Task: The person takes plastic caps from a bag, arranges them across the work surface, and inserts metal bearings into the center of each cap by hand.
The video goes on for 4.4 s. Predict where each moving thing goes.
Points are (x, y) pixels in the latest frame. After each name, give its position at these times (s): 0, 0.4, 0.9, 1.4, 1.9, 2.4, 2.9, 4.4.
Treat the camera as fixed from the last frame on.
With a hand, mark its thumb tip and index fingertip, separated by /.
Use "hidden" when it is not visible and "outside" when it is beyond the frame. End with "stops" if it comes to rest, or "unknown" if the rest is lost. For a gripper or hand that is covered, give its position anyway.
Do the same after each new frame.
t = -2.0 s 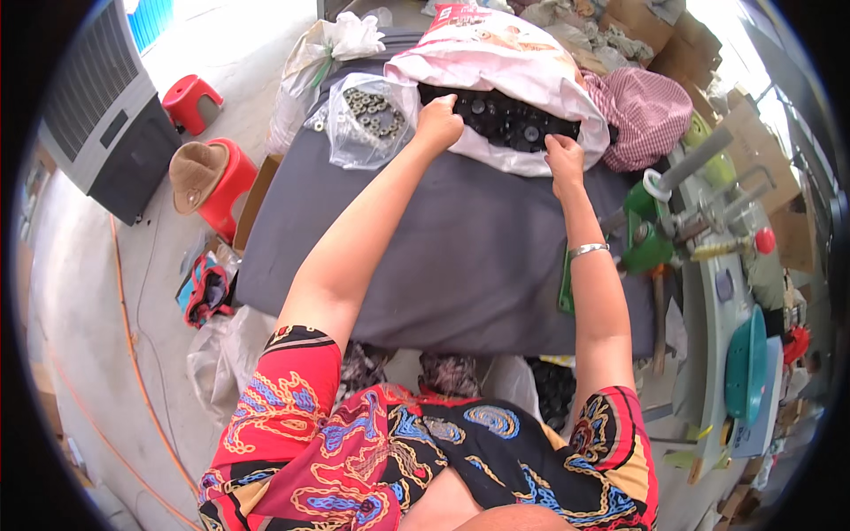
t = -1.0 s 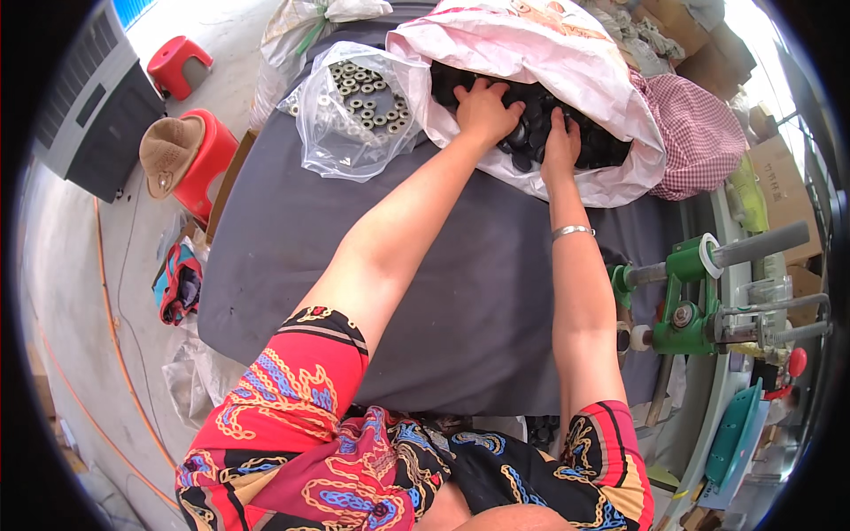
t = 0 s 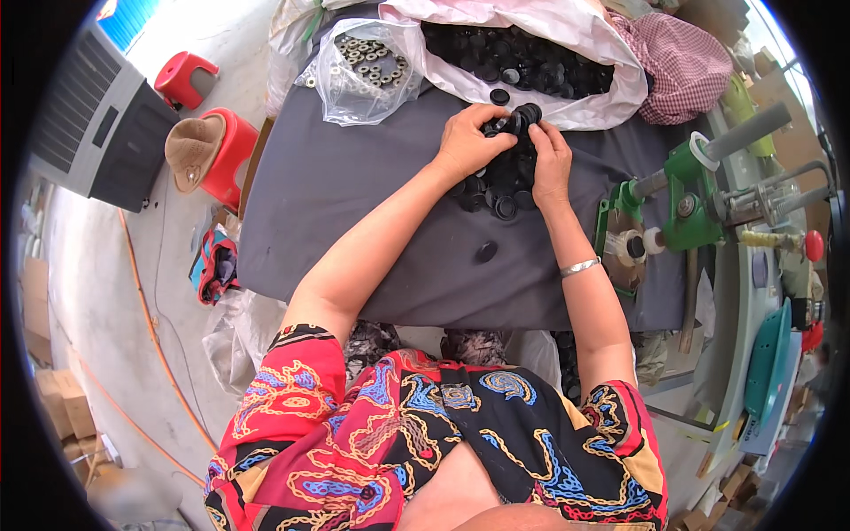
handful of black plastic caps: (507, 157) (495, 169) (471, 175) (464, 187) (462, 191) (463, 194) (470, 196) (474, 192)
left hand: (509, 138)/(504, 115) (448, 150)/(451, 134) (470, 200)/(474, 154) (428, 253)/(445, 213) (366, 196)/(367, 176) (318, 166)/(317, 158) (371, 212)/(388, 193) (424, 193)/(441, 169)
right hand: (533, 126)/(529, 120) (538, 167)/(542, 160) (474, 187)/(480, 150) (516, 202)/(535, 169) (509, 238)/(519, 207) (534, 267)/(542, 243) (537, 266)/(546, 247) (433, 260)/(425, 239)

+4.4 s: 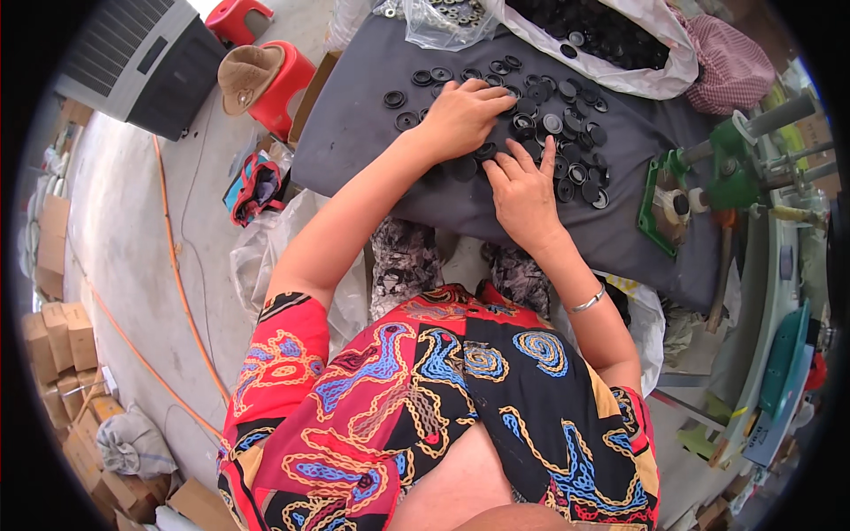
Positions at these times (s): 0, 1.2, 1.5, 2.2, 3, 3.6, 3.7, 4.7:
handful of black plastic caps: (538, 129) (538, 128) (545, 126) (536, 127) (524, 130) (531, 125) (533, 124) (515, 122)
left hand: (492, 119)/(511, 101) (442, 135)/(447, 123) (427, 133)/(433, 121) (515, 156)/(529, 140) (506, 191)/(520, 176) (498, 191)/(498, 181) (498, 191)/(499, 181) (461, 173)/(462, 156)
right hand: (495, 181)/(489, 160) (477, 147)/(469, 133) (465, 130)/(470, 121) (540, 109)/(535, 100) (525, 127)/(526, 110) (460, 119)/(463, 103) (458, 119)/(461, 104) (492, 137)/(493, 128)

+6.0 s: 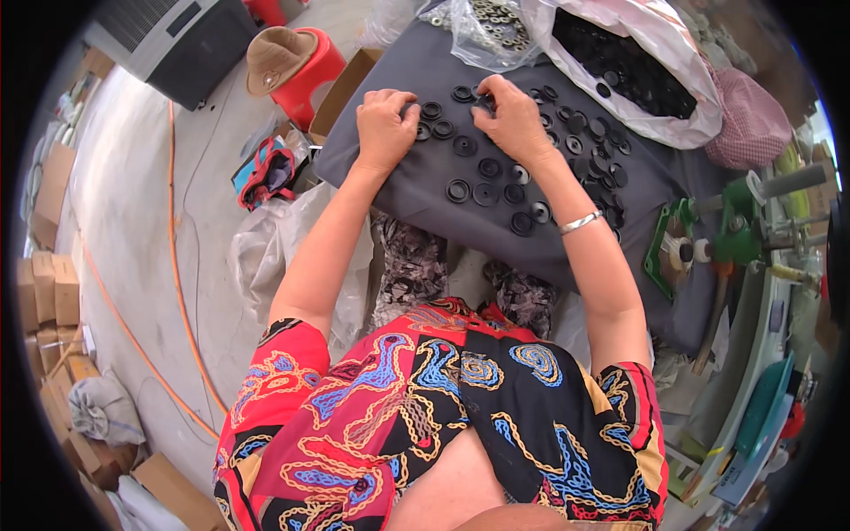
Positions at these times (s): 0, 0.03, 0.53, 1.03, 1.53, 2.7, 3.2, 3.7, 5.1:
left hand: (413, 107)/(411, 99) (414, 108)/(412, 100) (415, 110)/(415, 104) (415, 110)/(415, 103) (414, 109)/(413, 104) (412, 109)/(413, 106) (413, 107)/(414, 105) (414, 107)/(415, 105) (566, 220)/(581, 198)
right hand: (481, 111)/(484, 92) (473, 111)/(478, 94) (460, 107)/(463, 88) (527, 109)/(526, 91) (580, 103)/(576, 90) (580, 156)/(583, 141) (546, 170)/(555, 151) (533, 171)/(531, 159) (589, 234)/(598, 217)

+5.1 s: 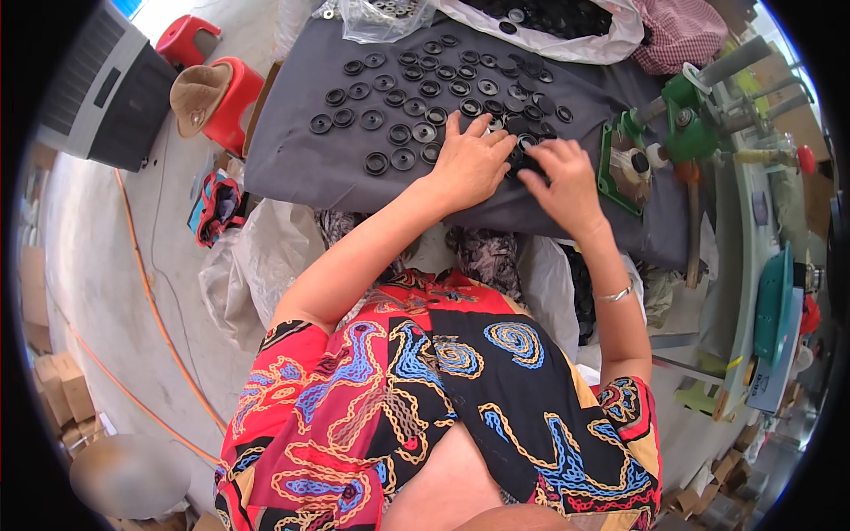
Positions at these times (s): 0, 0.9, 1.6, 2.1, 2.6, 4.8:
left hand: (502, 164)/(511, 138) (501, 198)/(514, 183) (495, 206)/(508, 180) (484, 142)/(481, 130) (467, 112)/(468, 108) unknown
right hand: (529, 171)/(533, 151) (556, 207)/(556, 189) (533, 173)/(530, 159) (537, 140)/(534, 127) (520, 127)/(516, 115) (496, 138)/(494, 130)

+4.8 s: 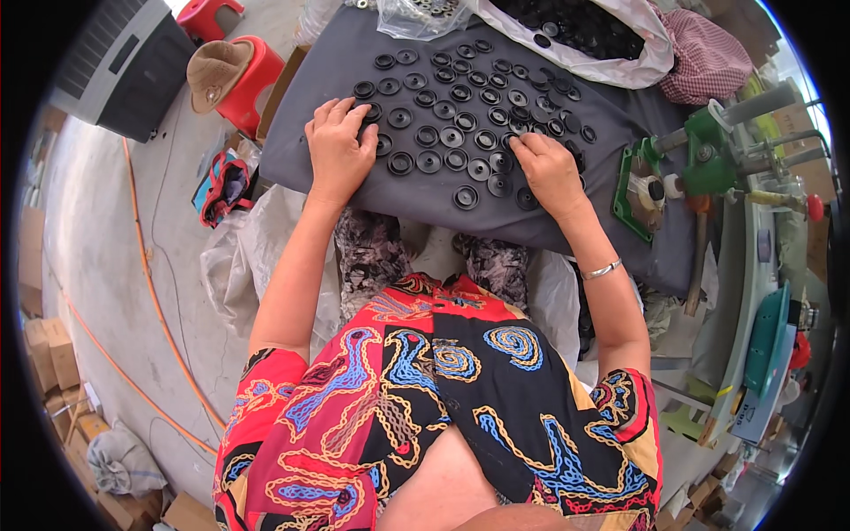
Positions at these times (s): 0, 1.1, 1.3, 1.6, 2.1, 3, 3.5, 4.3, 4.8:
right hand: (520, 151)/(519, 143) (532, 112)/(536, 107) (530, 110)/(534, 105) (541, 87)/(544, 85) (541, 71)/(544, 64) (535, 79)/(537, 70) (556, 80)/(558, 78) (574, 78)/(573, 72) (563, 109)/(567, 99)

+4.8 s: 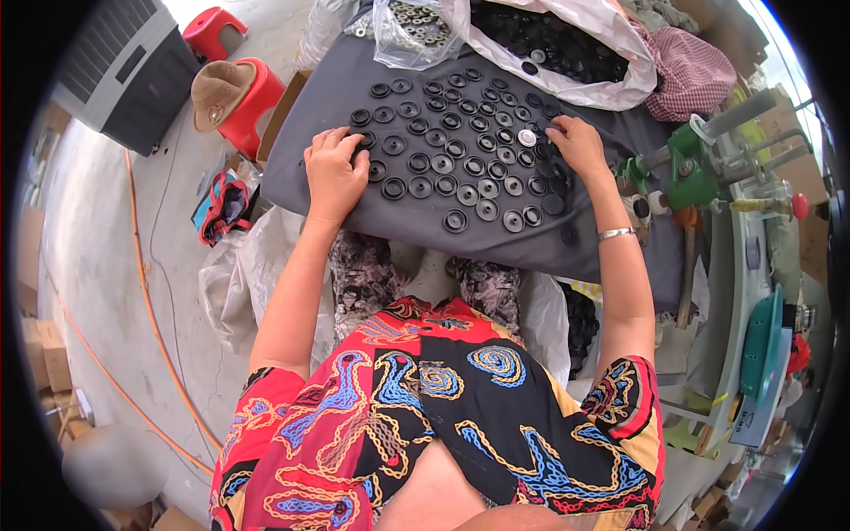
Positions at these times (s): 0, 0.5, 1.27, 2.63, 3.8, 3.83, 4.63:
round black plastic cap: (529, 68) (529, 68) (529, 68) (529, 68) (567, 120) (567, 125) hidden
right hand: (549, 133)/(552, 123) (553, 123)/(554, 117) (560, 114)/(566, 107) (554, 101)/(557, 98) (576, 130)/(584, 120) (576, 135)/(584, 125) (560, 158)/(562, 142)

